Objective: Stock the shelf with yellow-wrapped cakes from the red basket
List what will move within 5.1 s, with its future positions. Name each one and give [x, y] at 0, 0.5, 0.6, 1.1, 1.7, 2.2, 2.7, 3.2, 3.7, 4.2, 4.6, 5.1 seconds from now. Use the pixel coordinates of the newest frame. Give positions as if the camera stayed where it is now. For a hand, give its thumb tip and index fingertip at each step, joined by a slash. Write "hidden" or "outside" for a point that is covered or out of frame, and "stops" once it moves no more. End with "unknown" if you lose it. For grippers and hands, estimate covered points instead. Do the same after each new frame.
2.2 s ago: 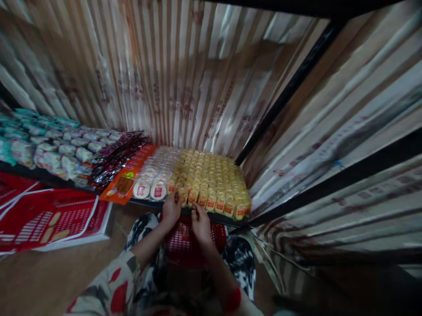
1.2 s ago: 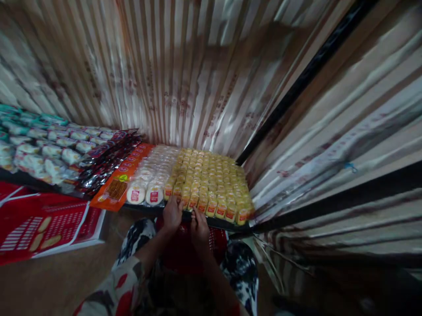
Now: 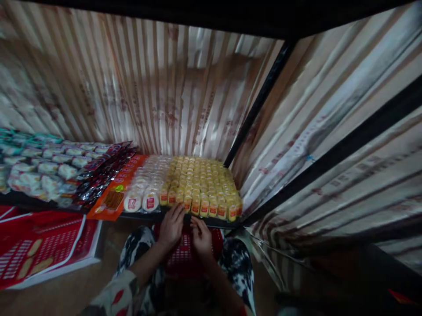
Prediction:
left hand: [181, 220]/[187, 211] [191, 225]/[201, 216] [191, 224]/[201, 216] [191, 223]/[198, 217] [191, 223]/[197, 217] [192, 224]/[198, 217] [191, 224]/[200, 215] [192, 224]/[200, 216] [191, 225]/[197, 218] [190, 224]/[199, 216] [188, 225]/[196, 212] [177, 223]/[185, 216]
right hand: [196, 226]/[190, 219] [208, 231]/[203, 227] [205, 227]/[200, 224] [181, 192]/[179, 183] [172, 187]/[175, 179] [178, 186]/[182, 178] [183, 184]/[189, 177] [184, 182]/[189, 175] [193, 209]/[190, 201] [202, 225]/[201, 211] [201, 224]/[201, 211] [192, 226]/[189, 214]

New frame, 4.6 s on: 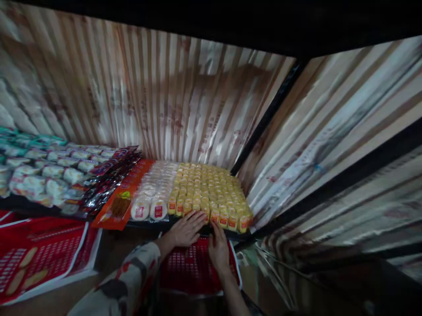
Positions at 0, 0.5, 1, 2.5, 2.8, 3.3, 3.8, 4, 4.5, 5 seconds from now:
round white cake in clear wrapper with red label: [140, 211] [140, 211] [140, 207] [141, 205] [141, 204] [140, 204] [140, 203] [139, 203] [139, 203] [136, 201]
left hand: [198, 235]/[207, 221] [187, 233]/[195, 225] [132, 222]/[142, 215] [130, 218]/[140, 207] [132, 215]/[142, 205] [131, 214]/[140, 206] [130, 214]/[139, 206] [131, 213]/[139, 205] [131, 214]/[141, 205] [129, 209]/[134, 198]
right hand: [212, 234]/[210, 220] [203, 236]/[200, 223] [160, 227]/[155, 213] [153, 215]/[158, 201] [152, 208]/[159, 200] [158, 204]/[166, 200] [162, 201]/[168, 204] [162, 201]/[168, 203] [147, 208]/[153, 200] [144, 208]/[148, 197]

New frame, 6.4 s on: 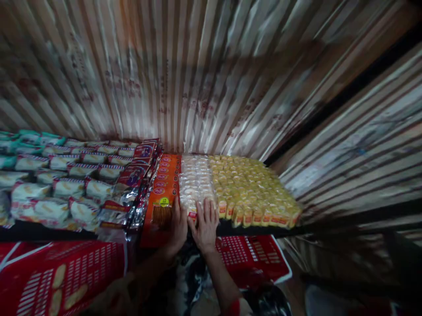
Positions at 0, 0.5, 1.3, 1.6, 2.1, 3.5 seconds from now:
left hand: [182, 207]/[178, 197] [187, 205]/[183, 196] [182, 192]/[179, 184] [185, 192]/[181, 184] [186, 193]/[182, 184] [191, 186]/[190, 183]

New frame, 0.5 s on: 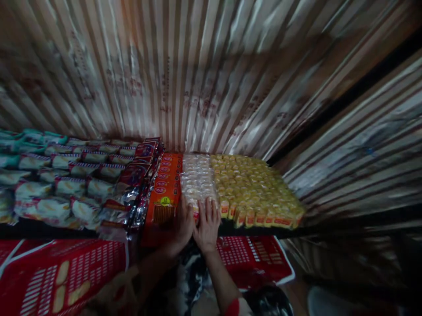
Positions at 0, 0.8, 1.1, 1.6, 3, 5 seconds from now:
left hand: [189, 205]/[185, 196] [184, 192]/[181, 184] [186, 192]/[183, 184] [188, 192]/[183, 184] [192, 186]/[191, 182] unknown
right hand: [194, 217]/[200, 201] [193, 217]/[199, 202] [194, 217]/[199, 202] [195, 217]/[200, 202] [192, 212]/[192, 199] [194, 212]/[193, 198]

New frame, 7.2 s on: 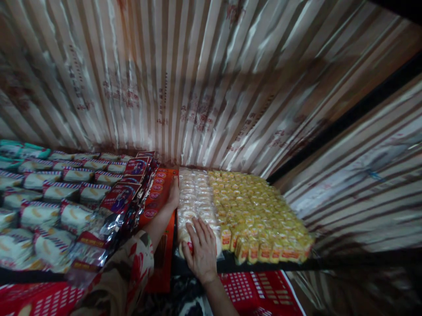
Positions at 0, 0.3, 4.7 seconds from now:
left hand: [175, 176]/[181, 176] [176, 171]/[184, 174] [180, 212]/[180, 206]

